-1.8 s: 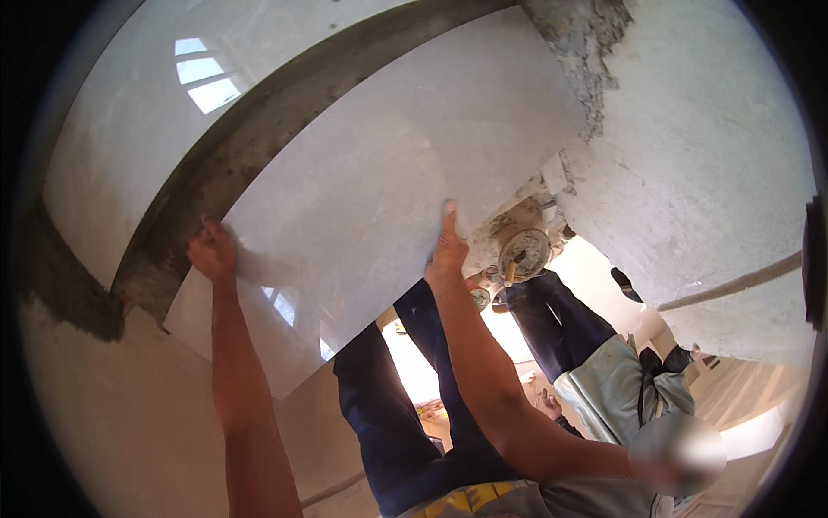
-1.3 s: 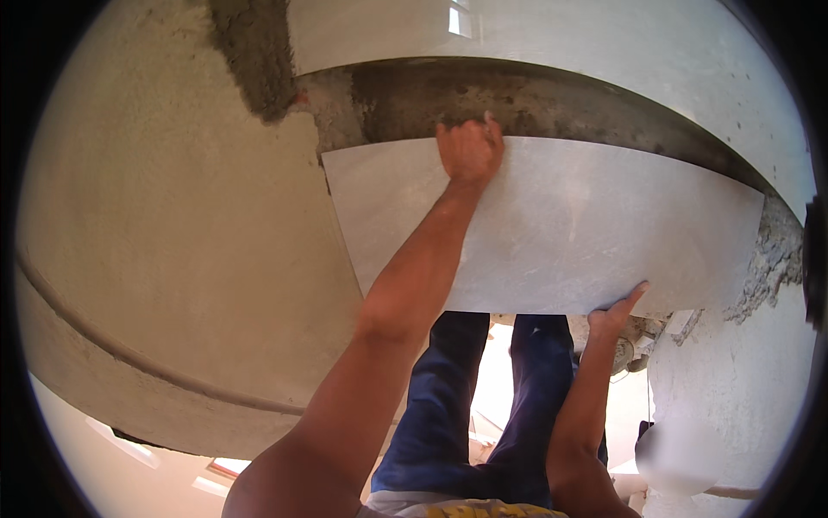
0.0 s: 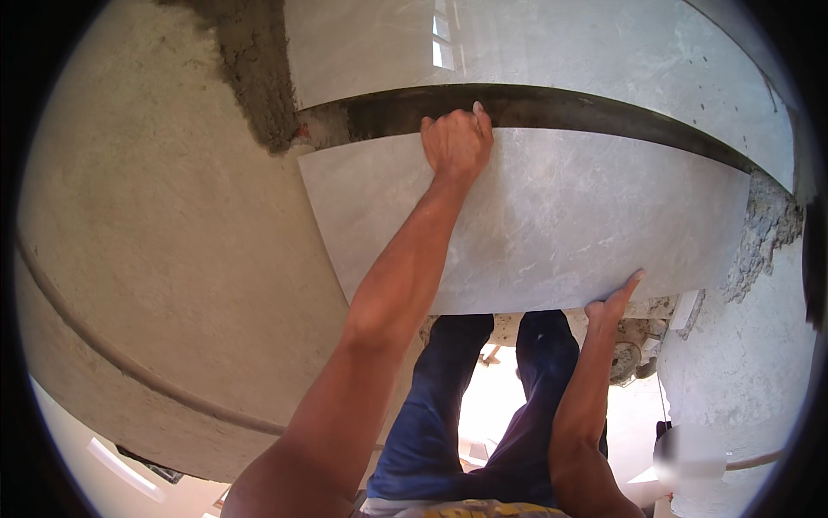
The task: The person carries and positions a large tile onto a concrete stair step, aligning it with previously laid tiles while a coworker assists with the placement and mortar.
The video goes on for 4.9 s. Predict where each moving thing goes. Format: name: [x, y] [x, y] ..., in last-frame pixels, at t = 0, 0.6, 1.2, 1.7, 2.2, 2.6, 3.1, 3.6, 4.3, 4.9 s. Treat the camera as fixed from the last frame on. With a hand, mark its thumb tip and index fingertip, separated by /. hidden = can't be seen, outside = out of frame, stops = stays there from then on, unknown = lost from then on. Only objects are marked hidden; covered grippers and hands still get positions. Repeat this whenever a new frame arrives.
large glossy light-gray tile: [537, 218] [572, 225] [586, 219] [590, 207] [585, 216] [587, 224] [593, 240] [583, 249] [540, 250] [541, 246]
left hand: [481, 109]/[472, 138] [471, 112]/[456, 129] [461, 113]/[440, 131] [446, 105]/[424, 120] [461, 103]/[427, 121] [472, 105]/[438, 120] [481, 111]/[448, 126] [479, 133]/[451, 148] [485, 127]/[474, 161] [495, 125]/[482, 157]
right hand: [645, 271]/[625, 264] [631, 277]/[613, 273] [623, 280]/[613, 274] [622, 279]/[614, 271] [618, 274]/[604, 269] [625, 278]/[609, 270] [638, 291]/[618, 280] [636, 299]/[621, 291] [660, 296]/[639, 290] [664, 298]/[646, 287]

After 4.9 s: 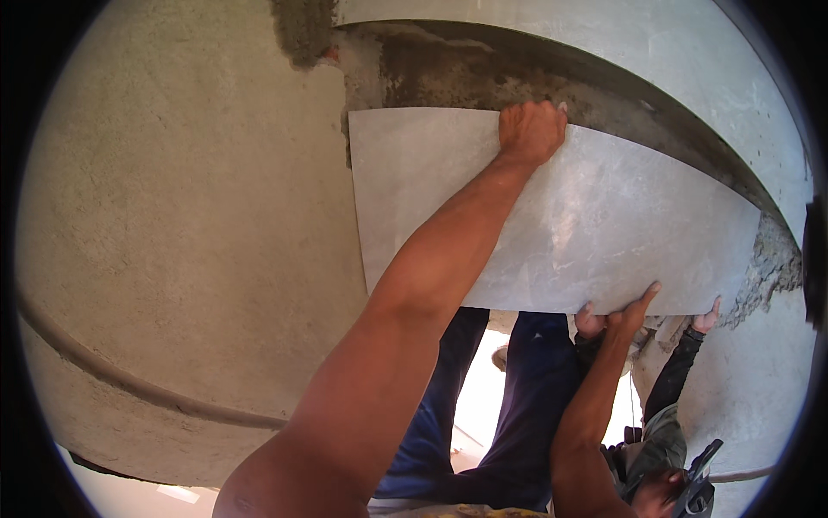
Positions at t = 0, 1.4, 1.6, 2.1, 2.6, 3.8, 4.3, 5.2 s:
large glossy light-gray tile: [569, 218] [572, 225] [574, 227] [582, 223] [575, 210] [600, 242] [589, 282] [611, 291]
left hand: [563, 110]/[544, 131] [567, 114]/[542, 136] [568, 115]/[546, 137] [567, 118]/[530, 120] [554, 126]/[517, 114] [574, 153]/[516, 135] [625, 201]/[568, 145] [719, 285]/[725, 245]
right hand: [659, 282]/[641, 277] [654, 288]/[634, 280] [650, 293]/[629, 281] [630, 287]/[606, 273] [610, 253]/[599, 250] [596, 294]/[582, 284] [581, 326]/[561, 313] [582, 326]/[553, 308]

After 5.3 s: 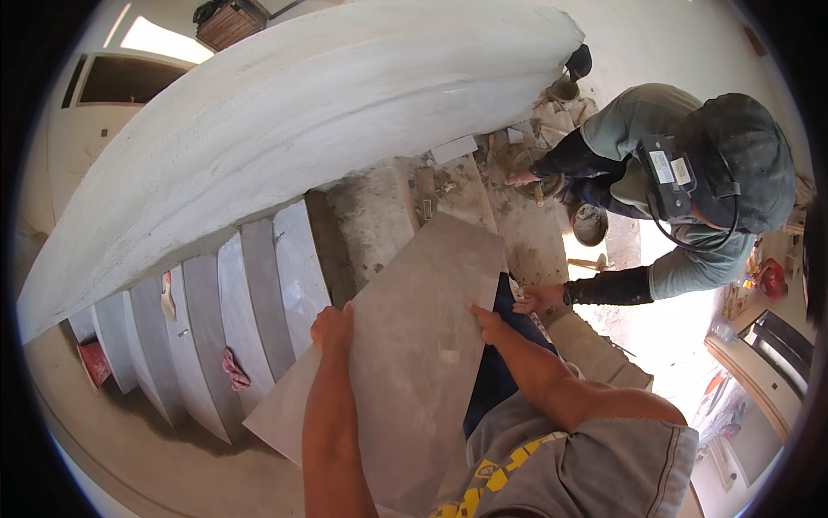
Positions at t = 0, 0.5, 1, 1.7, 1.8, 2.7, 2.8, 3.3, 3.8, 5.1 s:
large glossy light-gray tile: [405, 347] [417, 312] [433, 318] [465, 293] [492, 288] [535, 178] [547, 182] [559, 162] [525, 174] [491, 207]
left hand: [352, 305]/[335, 319] [386, 248]/[369, 256] [404, 222]/[392, 223] [497, 237]/[484, 219] [568, 246]/[551, 222] outside/[292, 479] outside/[279, 473] [303, 497]/[270, 460] outside outside
right hand: [466, 302]/[471, 312] [486, 279]/[484, 293] [501, 296]/[492, 299] [507, 286]/[500, 285] [524, 276]/[517, 275] [572, 232]/[559, 231] [576, 235]/[562, 234] [593, 236]/[576, 232] [538, 271]/[535, 269] [500, 270]/[507, 264]

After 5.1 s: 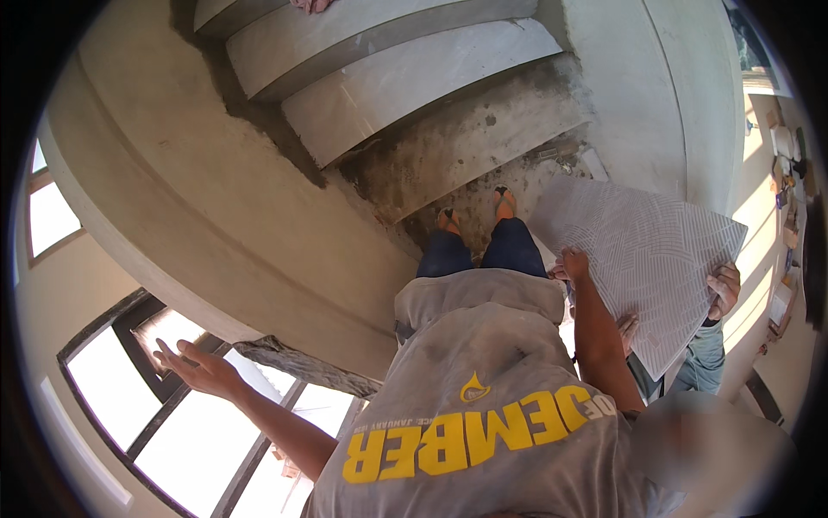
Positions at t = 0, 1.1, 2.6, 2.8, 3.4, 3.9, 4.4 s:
left hand: [178, 345]/[160, 337] [159, 294]/[137, 290] [183, 278]/[151, 277] [185, 276]/[147, 275] [178, 271]/[149, 290] [177, 262]/[152, 288] [182, 263]/[154, 283]
right hand: [562, 249]/[561, 250] [381, 256]/[378, 255] [443, 231]/[445, 223] [458, 230]/[457, 226] [509, 324]/[513, 323] [558, 318]/[552, 301] [520, 333]/[526, 328]

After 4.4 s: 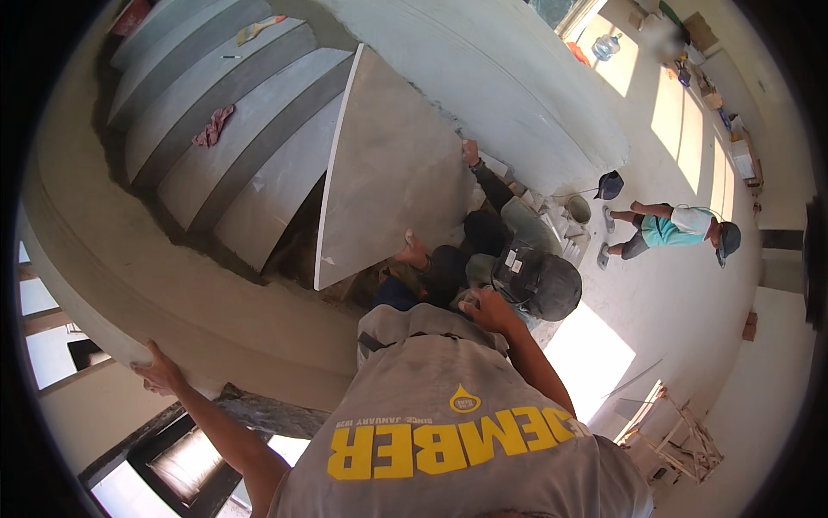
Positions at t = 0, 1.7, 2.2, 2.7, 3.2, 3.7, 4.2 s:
right hand: [463, 306]/[472, 303] [562, 342]/[565, 347] [572, 329]/[575, 334] [572, 315]/[576, 319] [568, 307]/[570, 309] [562, 315]/[564, 319] [559, 297]/[561, 302]

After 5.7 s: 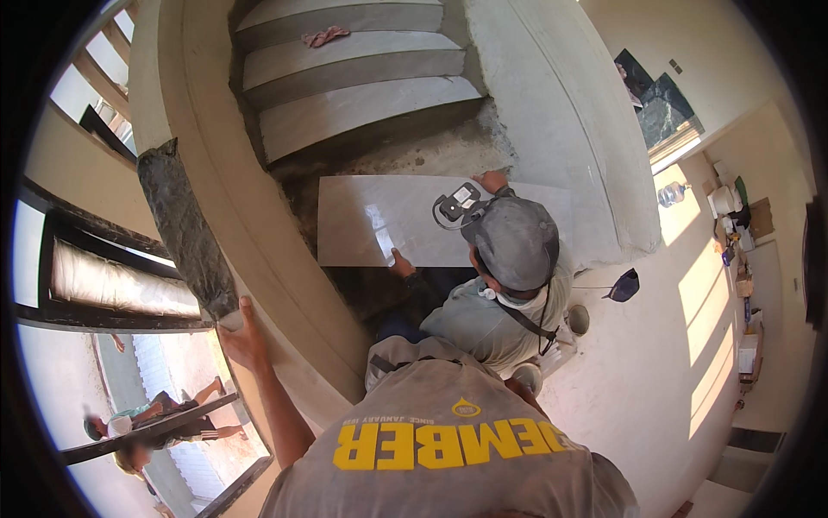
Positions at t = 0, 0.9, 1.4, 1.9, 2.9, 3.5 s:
left hand: [245, 299]/[220, 324] [255, 299]/[232, 318] [258, 297]/[235, 322] [244, 295]/[228, 327] [234, 315]/[225, 334] [245, 296]/[229, 310]
right hand: [502, 377]/[502, 379] [514, 391]/[515, 394] [516, 395]/[517, 399] [481, 413]/[482, 423] [502, 433]/[500, 439] [525, 412]/[527, 417]

